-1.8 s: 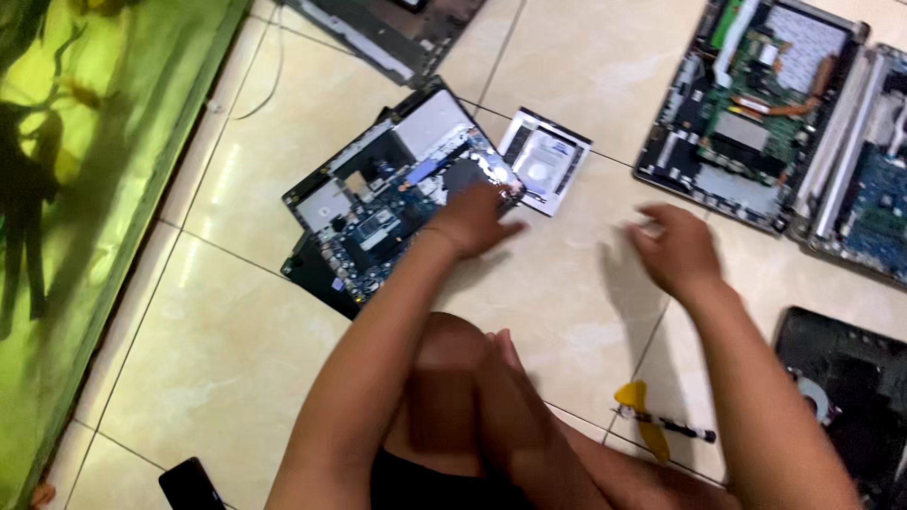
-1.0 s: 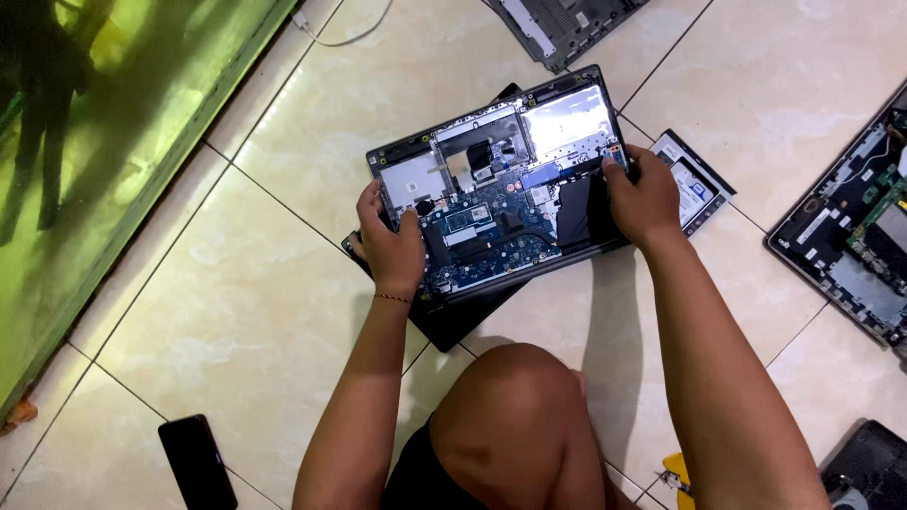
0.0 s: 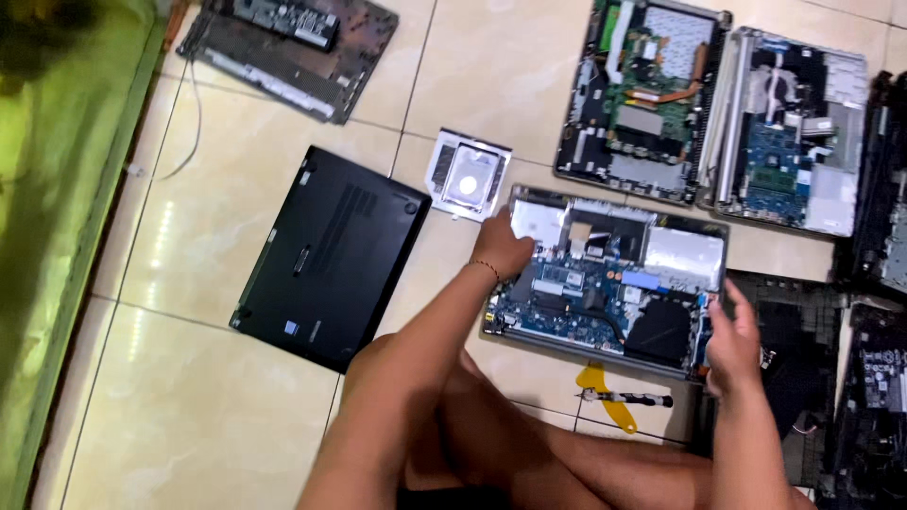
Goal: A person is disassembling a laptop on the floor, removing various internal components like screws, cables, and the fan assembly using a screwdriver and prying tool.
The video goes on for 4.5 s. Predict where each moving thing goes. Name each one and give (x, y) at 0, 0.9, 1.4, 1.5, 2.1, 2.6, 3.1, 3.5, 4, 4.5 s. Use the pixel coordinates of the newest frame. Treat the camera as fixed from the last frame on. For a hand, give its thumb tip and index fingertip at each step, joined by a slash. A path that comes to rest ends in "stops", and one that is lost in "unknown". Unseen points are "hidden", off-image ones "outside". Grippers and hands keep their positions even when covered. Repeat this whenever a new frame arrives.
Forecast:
open gray laptop with blue motherboard and black fan: (607, 282) (583, 278) (582, 274) (586, 277) (600, 274) (604, 273) (642, 233) (608, 288) (574, 294) (571, 292)
left hand: (527, 240)/(507, 200) (511, 247)/(496, 219) (518, 238)/(502, 215) (518, 236)/(497, 214) (514, 211)/(516, 203) (524, 200)/(530, 189) (518, 175)/(522, 189) (551, 222)/(538, 220) (551, 227)/(549, 216) (553, 225)/(551, 217)
right hand: (716, 299)/(728, 280) (675, 300)/(686, 292) (660, 302)/(679, 294) (650, 293)/(681, 286) (574, 206)/(598, 215) (597, 213)/(619, 215) (715, 212)/(711, 237) (667, 339)/(657, 340) (615, 367)/(602, 366) (596, 353)/(573, 371)

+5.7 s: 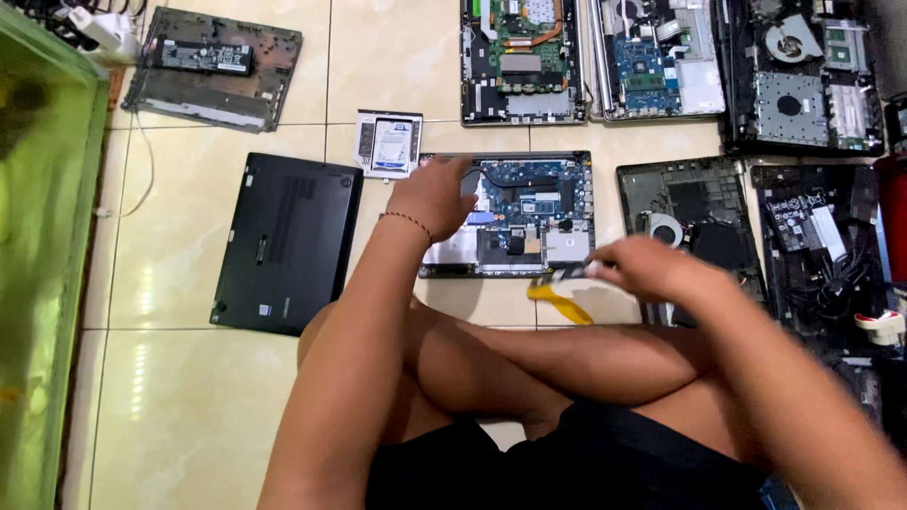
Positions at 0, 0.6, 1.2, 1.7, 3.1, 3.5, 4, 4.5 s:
black and silver screwdriver: (572, 273) (563, 155) (538, 175) (528, 172) (511, 180) (553, 166) stops
left hand: (470, 200)/(468, 166) (452, 218)/(450, 207) (465, 207)/(465, 215) (462, 209)/(452, 211) (462, 201)/(459, 213) (449, 188)/(450, 178) (438, 191)/(445, 185) (425, 199)/(433, 204)
right hand: (594, 273)/(589, 267) (569, 164)/(574, 151) (547, 172)/(554, 165) (534, 172)/(539, 167) (517, 181)/(522, 178) (562, 165)/(570, 162) stops

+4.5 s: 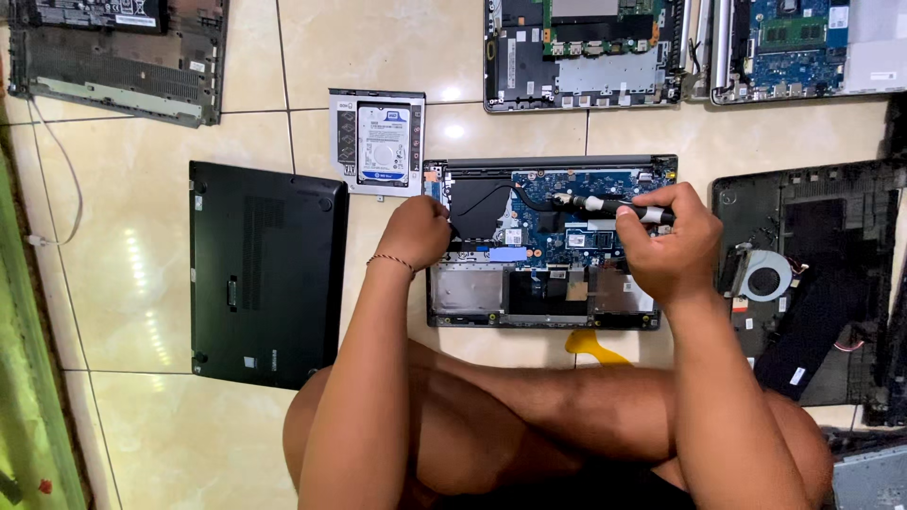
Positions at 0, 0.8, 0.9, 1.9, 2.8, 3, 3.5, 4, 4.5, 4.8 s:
black and silver screwdriver: (612, 207) (529, 235) (522, 243) (484, 188) (449, 199) hidden hidden hidden (420, 188) hidden
left hand: (435, 219)/(445, 219) (436, 220)/(437, 216) (437, 224)/(437, 221) (448, 207)/(429, 194) (448, 208)/(427, 196) (448, 207)/(429, 200) (445, 210)/(423, 200) (436, 205)/(423, 192) (436, 189)/(423, 187) (436, 191)/(425, 184)
right hand: (632, 209)/(642, 205) (547, 234)/(560, 225) (533, 243)/(545, 234) (495, 182)/(504, 174) (455, 196)/(463, 200) (447, 195)/(456, 194) (461, 185)/(465, 193) (444, 192)/(445, 195) (439, 200)/(437, 200) (433, 190)/(431, 177)

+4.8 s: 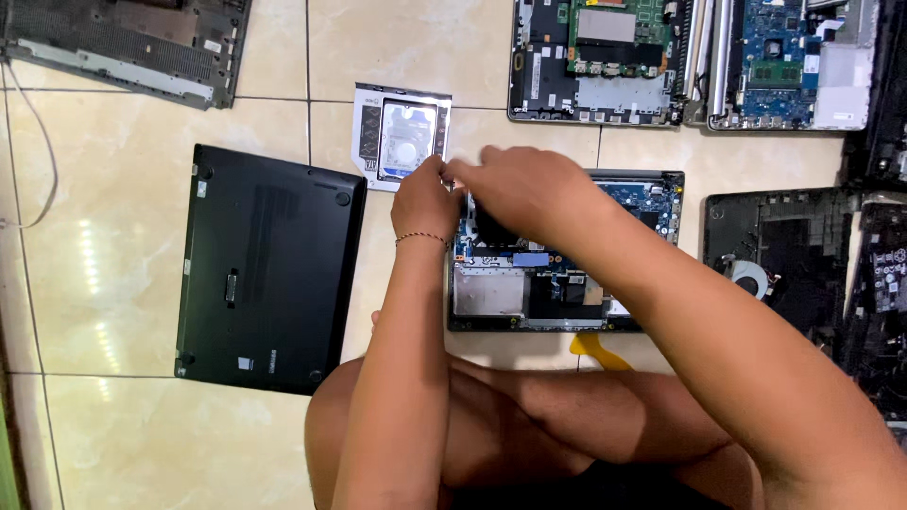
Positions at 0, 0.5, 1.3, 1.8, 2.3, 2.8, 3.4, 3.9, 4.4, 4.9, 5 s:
black and silver screwdriver: hidden hidden hidden (478, 195) (483, 193) (481, 195) (476, 192) (475, 189) (481, 191) (562, 218) (589, 247)
left hand: (462, 190)/(451, 182) (461, 198)/(460, 202) (463, 203)/(465, 199) (466, 205)/(471, 197) (467, 203)/(477, 195) (468, 201)/(476, 191) (468, 202)/(473, 197) stops
right hand: (484, 183)/(478, 171) (480, 184)/(475, 164) (484, 184)/(477, 165) (498, 181)/(489, 160) (504, 182)/(493, 166) (496, 193)/(498, 176) (499, 203)/(475, 175) (494, 196)/(478, 183) (510, 185)/(510, 184) (572, 224)/(573, 215) (598, 254)/(599, 245)

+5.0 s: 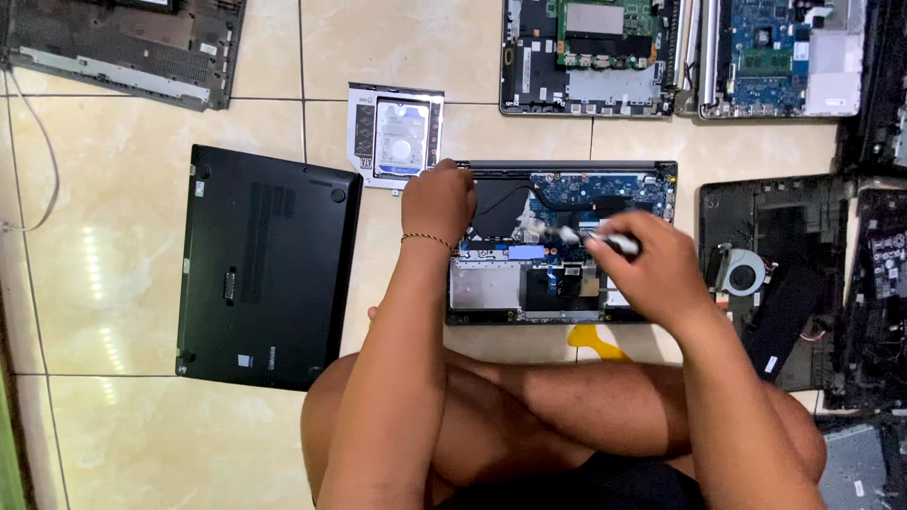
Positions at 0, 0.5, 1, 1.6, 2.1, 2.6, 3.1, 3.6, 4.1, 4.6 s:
black and silver screwdriver: (581, 237) (598, 252) (596, 241) (588, 239) (582, 240) (556, 228) (582, 228) (605, 234) (586, 219) (581, 218)
left hand: (464, 193)/(469, 195) (463, 197)/(460, 192) (468, 193)/(461, 189) (462, 188)/(462, 191) (468, 186)/(470, 186) (476, 198)/(469, 190) (492, 203)/(477, 180) (508, 247)/(496, 182) (485, 231)/(496, 183) (482, 219)/(497, 182)
right hand: (590, 243)/(592, 234) (613, 259)/(617, 247) (611, 245)/(614, 236) (602, 242)/(605, 235) (597, 246)/(600, 236) (564, 234)/(572, 227) (596, 227)/(605, 225) (621, 228)/(630, 228) (602, 219)/(608, 220) (597, 213)/(602, 215)

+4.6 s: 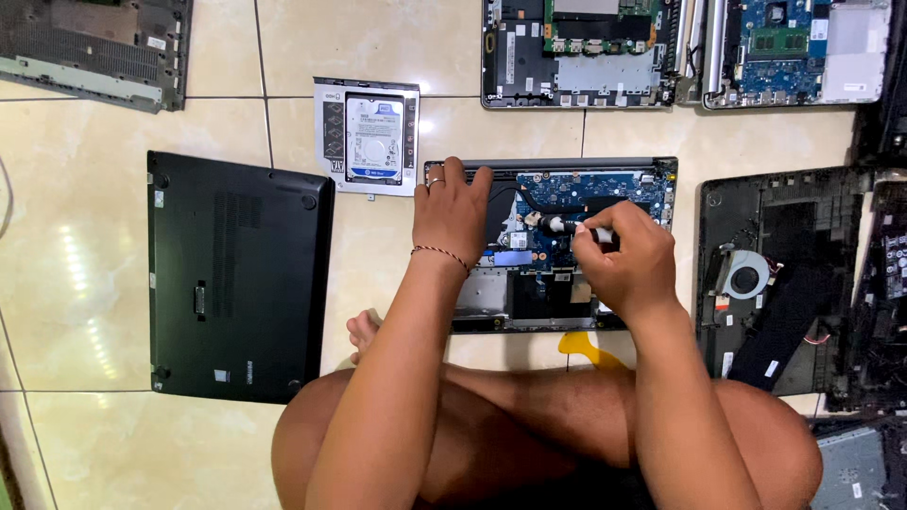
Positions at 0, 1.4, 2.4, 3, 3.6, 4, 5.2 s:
black and silver screwdriver: (570, 227) (532, 224) (540, 219) (556, 224) (632, 207) (681, 215) (634, 181)
left hand: (466, 224)/(481, 184) (439, 194)/(442, 167) (498, 211)/(503, 201) (504, 216)/(507, 211) (497, 201)/(498, 205) (393, 231)/(393, 245) (400, 206)/(403, 196)
right hand: (587, 221)/(593, 224) (549, 225)/(550, 182) (558, 219)/(559, 194) (568, 241)/(558, 200) (645, 217)/(650, 205) (697, 218)/(709, 216) (646, 184)/(659, 180)

